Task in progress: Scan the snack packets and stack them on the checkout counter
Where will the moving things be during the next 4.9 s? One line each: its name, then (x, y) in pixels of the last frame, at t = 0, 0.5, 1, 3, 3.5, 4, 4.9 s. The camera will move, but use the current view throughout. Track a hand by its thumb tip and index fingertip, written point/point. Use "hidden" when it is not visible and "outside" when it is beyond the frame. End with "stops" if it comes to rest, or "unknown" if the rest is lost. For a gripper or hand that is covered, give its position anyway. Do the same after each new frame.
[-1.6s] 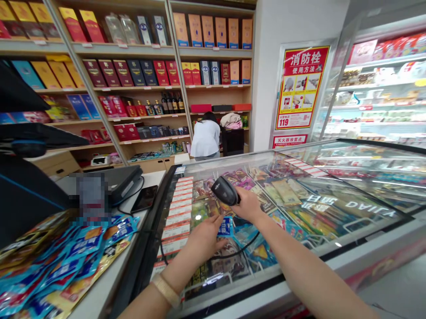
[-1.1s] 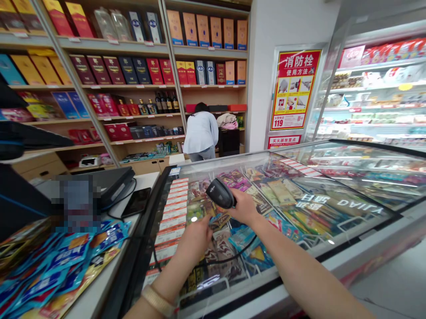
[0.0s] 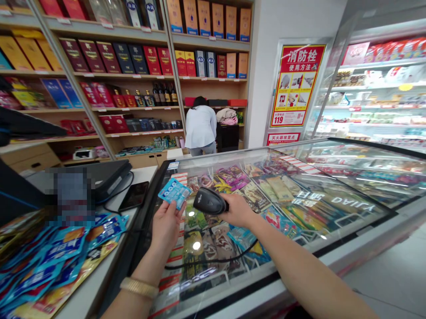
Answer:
small blue snack packet: (174, 192) (174, 192) (160, 184) hidden hidden hidden hidden
bunch of blue and gold snack packets: hidden hidden hidden outside outside outside (21, 236)
left hand: (176, 200)/(178, 194) (177, 197)/(178, 193) (151, 194)/(150, 189) unknown
right hand: (216, 214)/(214, 205) (214, 212)/(215, 204) (217, 213)/(217, 203) (210, 220)/(210, 196) (176, 229)/(176, 228) (127, 217)/(127, 215) (18, 230)/(55, 232)

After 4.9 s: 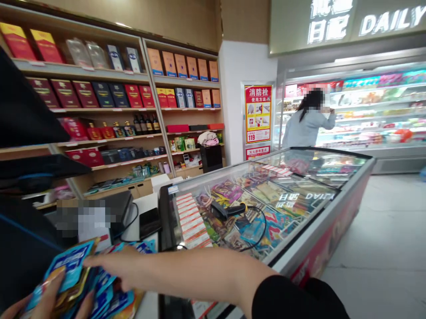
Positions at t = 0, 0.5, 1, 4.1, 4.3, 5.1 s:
bunch of blue and gold snack packets: (68, 273) (113, 245) (147, 223) (230, 196) stops
bunch of blue and gold snack packets: hidden hidden hidden outside outside (159, 268)

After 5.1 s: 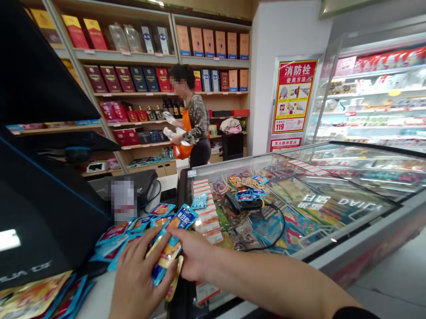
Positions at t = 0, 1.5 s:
bunch of blue and gold snack packets: (172, 244) (228, 190)
left hand: (170, 259)/(171, 235) (241, 195)/(238, 183)
right hand: (165, 226)/(159, 236) (233, 179)/(227, 181)

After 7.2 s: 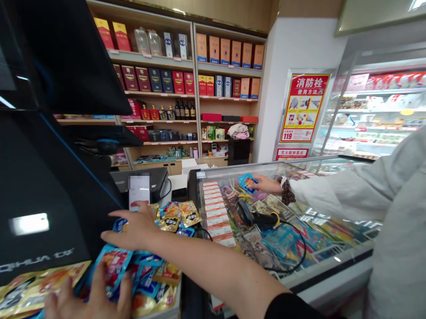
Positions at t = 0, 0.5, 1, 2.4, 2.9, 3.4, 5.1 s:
black barcode scanner: (250, 214) (250, 214) (250, 214) (250, 214) (248, 213) (246, 215) (251, 200)
right hand: (97, 242)/(108, 216) (176, 256)/(171, 253) (190, 227)/(187, 217) (193, 243)/(187, 230) (259, 211)/(253, 205) (259, 228)/(252, 209) (260, 214)/(255, 203)

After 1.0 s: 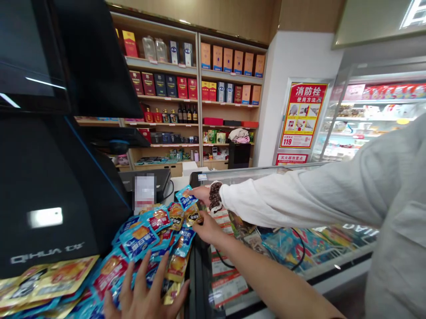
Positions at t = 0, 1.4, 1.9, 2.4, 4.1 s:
black barcode scanner: (251, 216) (251, 216) (249, 214) (247, 217) (252, 202)
right hand: (193, 227)/(191, 217) (197, 242)/(191, 228) (261, 212)/(254, 206) (260, 229)/(254, 211) (261, 216)/(257, 205)

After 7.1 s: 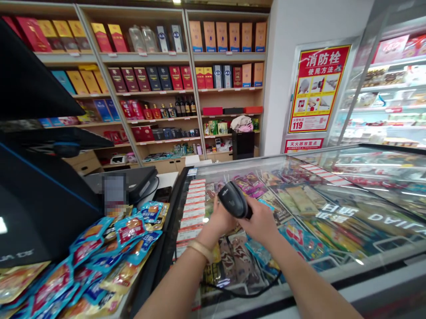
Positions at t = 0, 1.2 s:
black barcode scanner: (234, 200) (217, 205)
right hand: (238, 214)/(237, 204) (222, 218)/(220, 206)

